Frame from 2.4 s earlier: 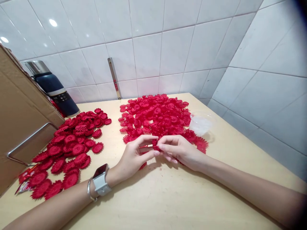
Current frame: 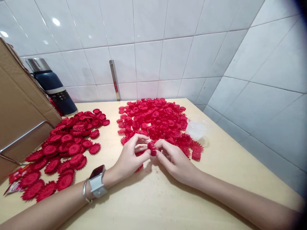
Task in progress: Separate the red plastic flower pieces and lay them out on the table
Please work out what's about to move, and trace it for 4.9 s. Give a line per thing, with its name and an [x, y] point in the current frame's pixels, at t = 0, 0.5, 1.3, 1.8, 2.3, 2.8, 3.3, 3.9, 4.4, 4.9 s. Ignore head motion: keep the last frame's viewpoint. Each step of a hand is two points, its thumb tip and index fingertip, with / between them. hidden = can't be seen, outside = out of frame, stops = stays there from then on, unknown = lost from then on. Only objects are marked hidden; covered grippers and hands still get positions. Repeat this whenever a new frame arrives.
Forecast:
stack of red plastic flowers: [152, 149] [150, 148] [151, 149] [153, 150] [149, 149] [150, 148] [151, 151] [148, 148] [142, 141] [142, 144]
red plastic flower piece: hidden hidden hidden hidden hidden hidden hidden [163, 145] [154, 144] [155, 144]
left hand: [150, 152]/[152, 143] [151, 152]/[146, 156] [149, 151]/[149, 155] [148, 153]/[148, 155] [146, 147]/[144, 151] [149, 152]/[148, 157] [150, 152]/[146, 157] [147, 147]/[141, 152] [144, 144]/[145, 142] [146, 146]/[149, 139]
right hand: [155, 151]/[155, 156] [156, 150]/[154, 153] [153, 155]/[153, 151] [158, 149]/[161, 151] [158, 146]/[161, 149] [154, 151]/[159, 148] [156, 148]/[158, 152] [159, 139]/[165, 144] [159, 145]/[160, 146] [159, 145]/[161, 148]

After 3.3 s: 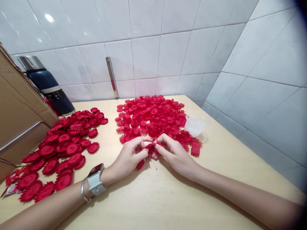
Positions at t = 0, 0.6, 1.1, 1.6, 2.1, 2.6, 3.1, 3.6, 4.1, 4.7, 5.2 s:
stack of red plastic flowers: [150, 148] [147, 145] [141, 139] [141, 142] [141, 143] [140, 145] [140, 146] [140, 146] [140, 146] [140, 146] [141, 148]
red plastic flower piece: hidden [162, 142] [153, 141] stops
left hand: [149, 149]/[145, 155] [146, 145]/[140, 149] [143, 141]/[144, 139] [145, 144]/[148, 136] [151, 144]/[147, 135] [150, 145]/[150, 142] [151, 147]/[150, 145] [150, 146]/[149, 143] [150, 147]/[149, 145] [150, 148]/[150, 146] [149, 149]/[151, 148]
right hand: [155, 145]/[157, 149] [158, 137]/[164, 141] [158, 142]/[159, 143] [158, 142]/[160, 145] [155, 146]/[155, 138] [157, 146]/[152, 140] [155, 144]/[155, 141] [157, 143]/[157, 142] [159, 137]/[159, 150] [156, 140]/[156, 147] [156, 142]/[158, 146]

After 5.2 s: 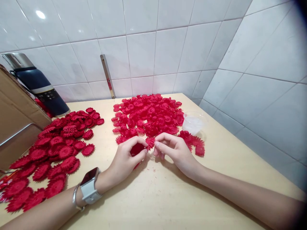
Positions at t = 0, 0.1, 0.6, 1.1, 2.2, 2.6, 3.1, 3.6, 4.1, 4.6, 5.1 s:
stack of red plastic flowers: [137, 149] [138, 150] [136, 148] [138, 151] [137, 150] [131, 144] [127, 140] [130, 137] [143, 146] [148, 145] [148, 145]
red plastic flower piece: [150, 142] [150, 143] [150, 143] [150, 153] [150, 151] [152, 150] [153, 151] hidden hidden hidden hidden
left hand: [146, 150]/[148, 149] [147, 151]/[149, 150] [149, 145]/[148, 150] [147, 152]/[148, 155] [147, 149]/[149, 153] [139, 141]/[139, 146] [136, 134]/[137, 139] [134, 140]/[136, 129] [142, 150]/[147, 130] [151, 153]/[150, 140] [150, 150]/[150, 153]
right hand: [153, 143]/[155, 147] [154, 143]/[157, 147] [154, 149]/[156, 150] [153, 155]/[153, 160] [151, 148]/[155, 157] [154, 151]/[159, 156] [152, 146]/[160, 156] [151, 159]/[147, 162] [149, 151]/[149, 156] [151, 148]/[151, 151] [150, 149]/[152, 154]

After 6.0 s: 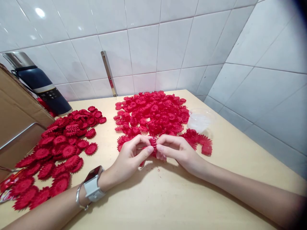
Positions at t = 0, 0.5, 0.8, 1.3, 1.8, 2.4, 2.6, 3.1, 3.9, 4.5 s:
stack of red plastic flowers: [153, 145] [152, 145] [152, 144] [152, 145] [153, 147] [151, 146] [149, 148] [150, 152] [152, 148] [155, 151]
red plastic flower piece: hidden hidden hidden hidden hidden [155, 155] [153, 156] [153, 159] [154, 165] [154, 165]
left hand: [154, 147]/[152, 150] [153, 146]/[151, 150] [154, 147]/[151, 148] [157, 155]/[151, 148] [151, 154]/[152, 152] [144, 147]/[150, 143] [144, 145]/[149, 142] [144, 147]/[150, 146] [149, 152]/[153, 151] [149, 156]/[150, 157]
right hand: [156, 148]/[159, 155] [154, 153]/[156, 154] [154, 148]/[156, 152] [155, 152]/[156, 151] [153, 151]/[159, 155] [157, 154]/[159, 157] [159, 157]/[161, 163] [162, 162]/[162, 169] [154, 150]/[160, 150] [158, 149]/[158, 157]

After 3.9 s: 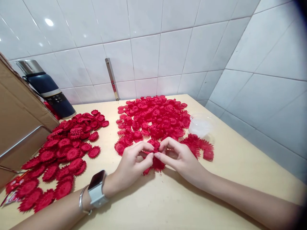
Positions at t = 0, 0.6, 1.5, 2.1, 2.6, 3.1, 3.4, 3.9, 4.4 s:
stack of red plastic flowers: [154, 152] [157, 155] [156, 154] [153, 151] [152, 156] [154, 158] [151, 154] [148, 150] [143, 152]
red plastic flower piece: hidden hidden hidden hidden [166, 156] [166, 155] [169, 149] [162, 149] [156, 156]
left hand: [152, 156]/[156, 155] [152, 160]/[153, 161] [150, 150]/[150, 155] [152, 155]/[156, 155] [152, 156]/[158, 159] [153, 156]/[160, 160] [153, 152]/[160, 156] [149, 147]/[156, 155] [150, 147]/[153, 154]
right hand: [157, 154]/[162, 154] [161, 153]/[161, 161] [161, 148]/[167, 156] [158, 150]/[161, 153] [161, 158]/[166, 162] [166, 160]/[167, 165] [163, 154]/[162, 157] [167, 151]/[158, 148] [160, 154]/[157, 153]

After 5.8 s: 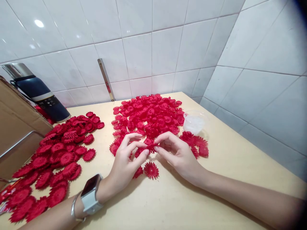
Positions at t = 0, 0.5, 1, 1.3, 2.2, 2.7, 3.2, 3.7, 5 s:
red plastic flower piece: [151, 147] [149, 148] [150, 149] [150, 146] [151, 148] [152, 150] [151, 145] [152, 148] [152, 154]
left hand: [147, 150]/[150, 152] [145, 149]/[150, 154] [146, 150]/[150, 156] [147, 152]/[151, 154] [147, 154]/[154, 155] [149, 156]/[154, 157] [147, 153]/[151, 154] [149, 157]/[151, 162] [148, 157]/[151, 160]
right hand: [157, 147]/[156, 145] [156, 149]/[156, 147] [155, 149]/[155, 147] [155, 148]/[163, 151] [154, 149]/[156, 152] [154, 149]/[156, 153] [155, 148]/[160, 151] [154, 146]/[158, 150] [153, 157]/[154, 161]

